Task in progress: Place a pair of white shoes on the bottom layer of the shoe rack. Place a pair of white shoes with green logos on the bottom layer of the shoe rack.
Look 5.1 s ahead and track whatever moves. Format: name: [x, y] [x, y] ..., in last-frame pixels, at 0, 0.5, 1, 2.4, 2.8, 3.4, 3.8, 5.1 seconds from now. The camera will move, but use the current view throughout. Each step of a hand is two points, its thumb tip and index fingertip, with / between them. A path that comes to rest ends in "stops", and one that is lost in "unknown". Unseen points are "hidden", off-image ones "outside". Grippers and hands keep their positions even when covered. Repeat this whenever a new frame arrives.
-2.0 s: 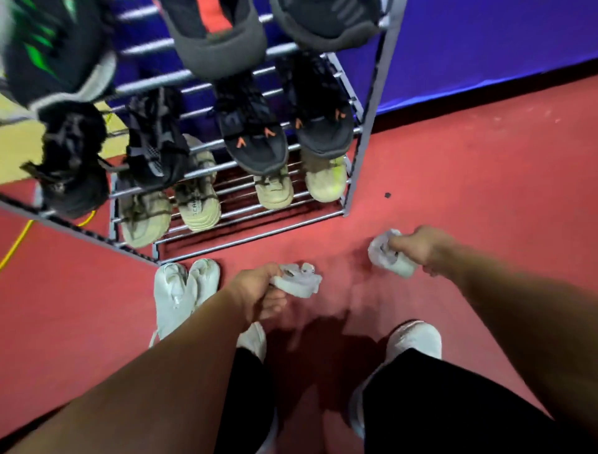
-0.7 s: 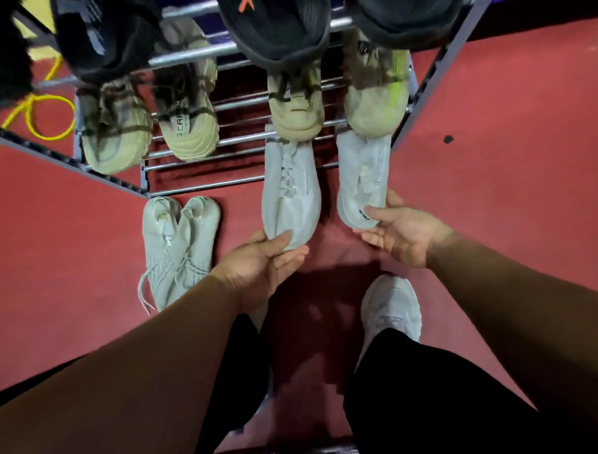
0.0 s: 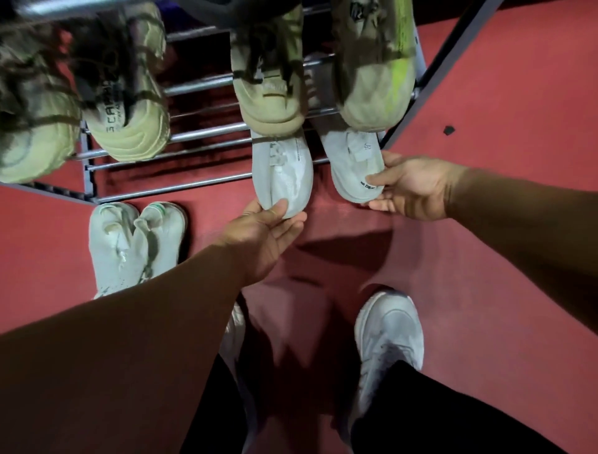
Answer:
plain white sneaker: [282, 167] [280, 161] [282, 159] [281, 127] stops
white sneaker with black heel lettering: [351, 154] [338, 152] [335, 140] hidden [345, 141] stops
white knit sneaker with green logo: [114, 247] [114, 247] [114, 247] [114, 247] [114, 247] [114, 247] [114, 247] [122, 262]
white knit sneaker with green logo: [161, 240] [161, 240] [161, 240] [161, 240] [161, 240] [161, 240] [161, 240] [181, 276]
left hand: [288, 203]/[288, 191] [288, 195]/[287, 187] [294, 206]/[297, 203] outside unknown
right hand: [363, 181]/[350, 161] [345, 193]/[338, 191] [340, 177]/[335, 177] [208, 242]/[240, 252] unknown

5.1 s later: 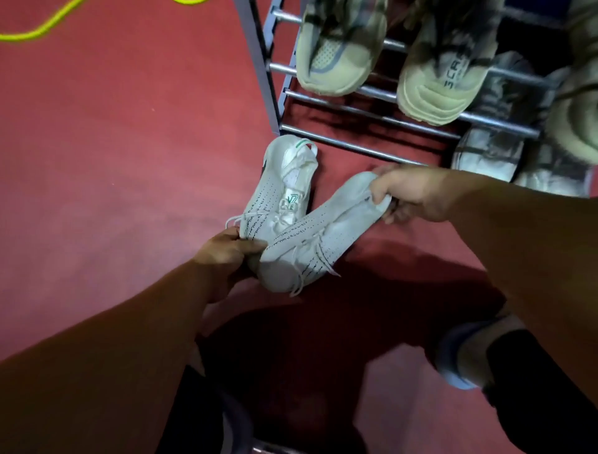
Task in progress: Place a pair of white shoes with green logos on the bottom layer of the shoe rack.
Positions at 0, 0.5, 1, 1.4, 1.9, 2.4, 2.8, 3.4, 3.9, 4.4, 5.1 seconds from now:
white knit sneaker with green logo: [278, 194] [304, 182] [304, 182] [302, 180] [301, 181] [301, 180] [300, 183] [305, 182] [319, 136] [317, 123] [321, 120]
white knit sneaker with green logo: [324, 232] [366, 195] [339, 211] [354, 213] [369, 188] [379, 173] [387, 145] [381, 134] stops
left hand: [268, 249]/[269, 235] [301, 231]/[303, 217] [315, 255]/[324, 244] [305, 253]/[301, 230] [300, 253]/[299, 231] [298, 253]/[297, 229] [299, 254]/[298, 230] [304, 253]/[302, 229] [318, 174]/[316, 160] [322, 150]/[325, 150] [321, 140]/[328, 144]
right hand: [379, 204]/[366, 200] [432, 241]/[406, 222] [341, 277]/[335, 290] [330, 286]/[325, 274] [351, 262]/[344, 252] [358, 229]/[345, 233] [382, 168]/[367, 193] [384, 153]/[367, 163] [385, 159]/[367, 167] [386, 152]/[369, 162] [385, 149]/[366, 159]

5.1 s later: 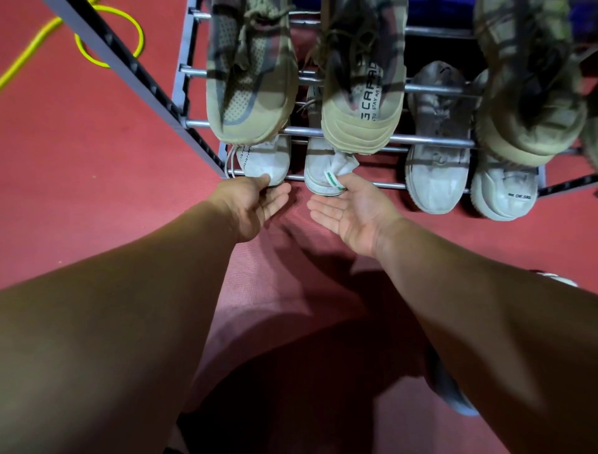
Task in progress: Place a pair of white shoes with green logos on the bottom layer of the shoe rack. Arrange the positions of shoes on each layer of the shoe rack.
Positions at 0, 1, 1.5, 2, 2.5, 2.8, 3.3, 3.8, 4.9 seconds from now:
white knit sneaker with green logo: [263, 159] [258, 184] [258, 184] [258, 184] [258, 184] [258, 184] [258, 184] hidden hidden
white knit sneaker with green logo: [328, 164] [344, 177] stops

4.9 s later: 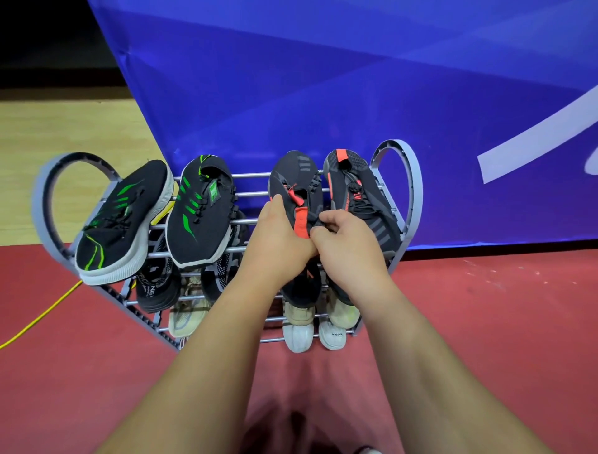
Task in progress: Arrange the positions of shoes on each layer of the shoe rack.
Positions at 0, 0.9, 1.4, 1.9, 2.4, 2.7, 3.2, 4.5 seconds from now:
black sneaker with orange heel tab: [361, 199] [359, 203] [360, 200] [361, 158] [325, 205] [337, 185] [345, 172] [348, 198]
black sneaker with orange heel tab: [296, 192] [296, 198] [299, 201] [296, 242] [296, 242] [296, 242] [296, 242] [300, 201]
left hand: [318, 233]/[300, 216] [325, 239]/[300, 219] [327, 239]/[304, 213] [256, 167]/[264, 175] [228, 160]/[242, 172] [246, 183]/[263, 182] [332, 198]/[323, 187] [333, 252]/[294, 219]
right hand: [318, 226]/[319, 209] [390, 232]/[393, 270] [373, 238]/[361, 242] [420, 204]/[400, 210] [418, 195]/[391, 194] [462, 167]/[401, 165] [343, 200]/[340, 178] [337, 242]/[358, 215]

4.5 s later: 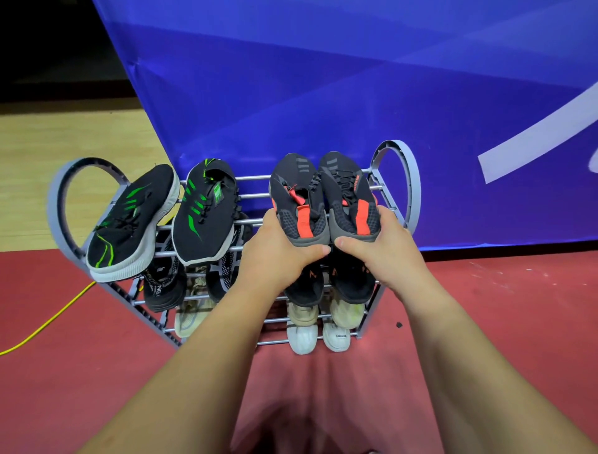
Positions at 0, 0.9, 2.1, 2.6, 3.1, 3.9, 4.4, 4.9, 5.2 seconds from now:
black sneaker with green stripes: [206, 212] [206, 212] [198, 212] [201, 210] [238, 202] [236, 201] [214, 198] [216, 208] [214, 208]
black sneaker with green stripes: [134, 223] [117, 206] [113, 217] [112, 216] [38, 223] [38, 223] [38, 223] [38, 223] [78, 223]
left hand: [331, 249]/[294, 218] [163, 228]/[145, 206] [158, 257]/[117, 247] [161, 255]/[112, 244] [106, 221]/[115, 220] [141, 233]/[152, 234] [197, 239]/[206, 237] [177, 252]/[171, 262] [143, 257]/[110, 236]
right hand: [335, 239]/[357, 213] [245, 212]/[249, 235] [199, 257]/[192, 260] [197, 253]/[192, 259] [289, 198]/[284, 208] [288, 158]/[267, 178] [202, 236]/[201, 220] [197, 229]/[216, 227] [178, 259]/[216, 230]

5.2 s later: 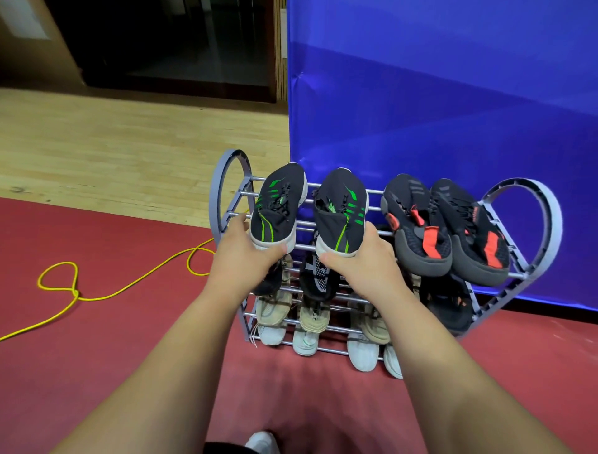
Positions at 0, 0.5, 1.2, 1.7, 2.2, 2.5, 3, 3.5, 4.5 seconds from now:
black sneaker with green stripes: [340, 212] [336, 211] [324, 211] stops
black shoe with orange toe marks: [449, 303] [449, 303] [449, 303] [449, 303] [449, 303] [449, 303] [450, 304] [475, 304] [384, 321]
left hand: [287, 245]/[260, 220] [288, 248]/[259, 221] [291, 246]/[266, 219] [289, 234]/[263, 217] [392, 330]/[375, 332] [414, 313]/[397, 301] [399, 309]/[396, 310] [386, 274]/[384, 285] [369, 346]/[363, 341]
right hand: [319, 253]/[345, 234] [317, 249]/[339, 230] [307, 246]/[330, 225] [313, 259]/[332, 225] [438, 381]/[453, 386] [472, 340]/[475, 351] [445, 319]/[437, 317] [483, 319]/[473, 307] [432, 282]/[421, 285]

